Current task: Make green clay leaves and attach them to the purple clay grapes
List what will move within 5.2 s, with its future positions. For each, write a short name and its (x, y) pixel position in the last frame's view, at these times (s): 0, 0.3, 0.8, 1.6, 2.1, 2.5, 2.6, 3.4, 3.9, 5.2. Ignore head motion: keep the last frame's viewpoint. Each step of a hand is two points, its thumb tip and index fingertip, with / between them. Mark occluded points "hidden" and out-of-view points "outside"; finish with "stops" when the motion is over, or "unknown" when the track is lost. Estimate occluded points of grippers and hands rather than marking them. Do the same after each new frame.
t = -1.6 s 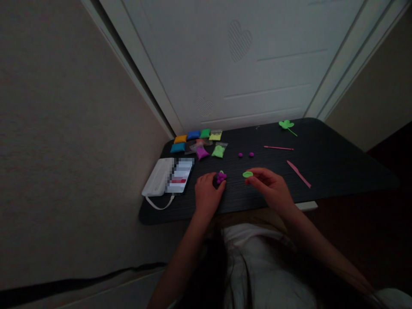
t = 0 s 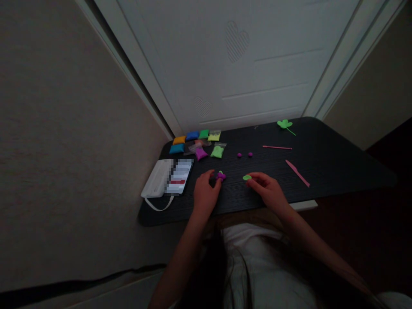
small green clay leaf: (247, 178) (244, 185) (248, 195) (256, 215) (255, 214) (254, 212) (253, 211) (246, 200) (244, 198) (241, 191)
left hand: (220, 179)/(215, 171) (233, 187)/(234, 182) (240, 203)/(242, 196) (240, 222)/(246, 220) (242, 220)/(245, 219) (243, 216)/(246, 214) (243, 216)/(246, 213) (240, 209)/(242, 202) (238, 205)/(241, 199) (238, 195)/(237, 191)
right hand: (249, 182)/(246, 177) (247, 190)/(244, 183) (250, 201)/(245, 194) (261, 221)/(259, 214) (259, 222)/(256, 212) (257, 220)/(253, 210) (257, 219)/(252, 210) (250, 209)/(245, 204) (249, 205)/(244, 201) (249, 197)/(244, 194)

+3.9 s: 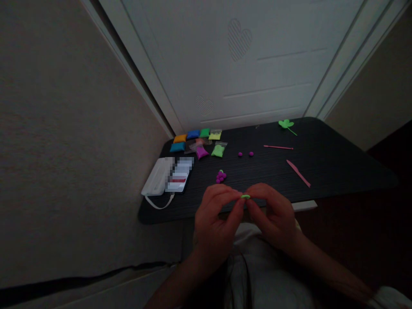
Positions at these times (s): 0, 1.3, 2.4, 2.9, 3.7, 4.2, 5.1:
left hand: (239, 204)/(243, 198) (239, 194)/(238, 190) (240, 197)/(241, 193) (240, 201)/(241, 194) (240, 203)/(243, 197) (244, 204)/(242, 190) (238, 200)/(240, 194)
right hand: (250, 204)/(245, 200) (250, 196)/(245, 193) (248, 197)/(244, 192) (249, 197)/(246, 193) (250, 199)/(246, 194) (252, 196)/(250, 193) (249, 198)/(247, 195)

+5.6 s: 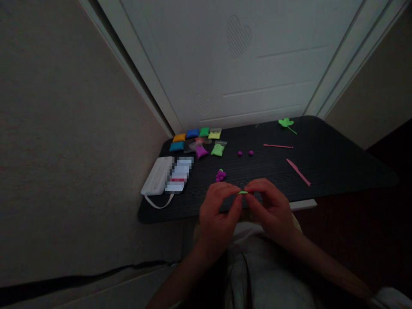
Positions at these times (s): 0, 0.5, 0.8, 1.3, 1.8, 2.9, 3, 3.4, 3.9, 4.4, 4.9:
left hand: (238, 199)/(240, 193) (239, 200)/(242, 193) (239, 200)/(242, 192) (238, 191)/(237, 187) stops
right hand: (248, 198)/(246, 195) (248, 198)/(246, 194) (248, 197)/(246, 194) (244, 194)/(241, 191) (245, 193)/(241, 192) (242, 195)/(238, 194) (243, 194)/(239, 193) (245, 192)/(241, 191) stops

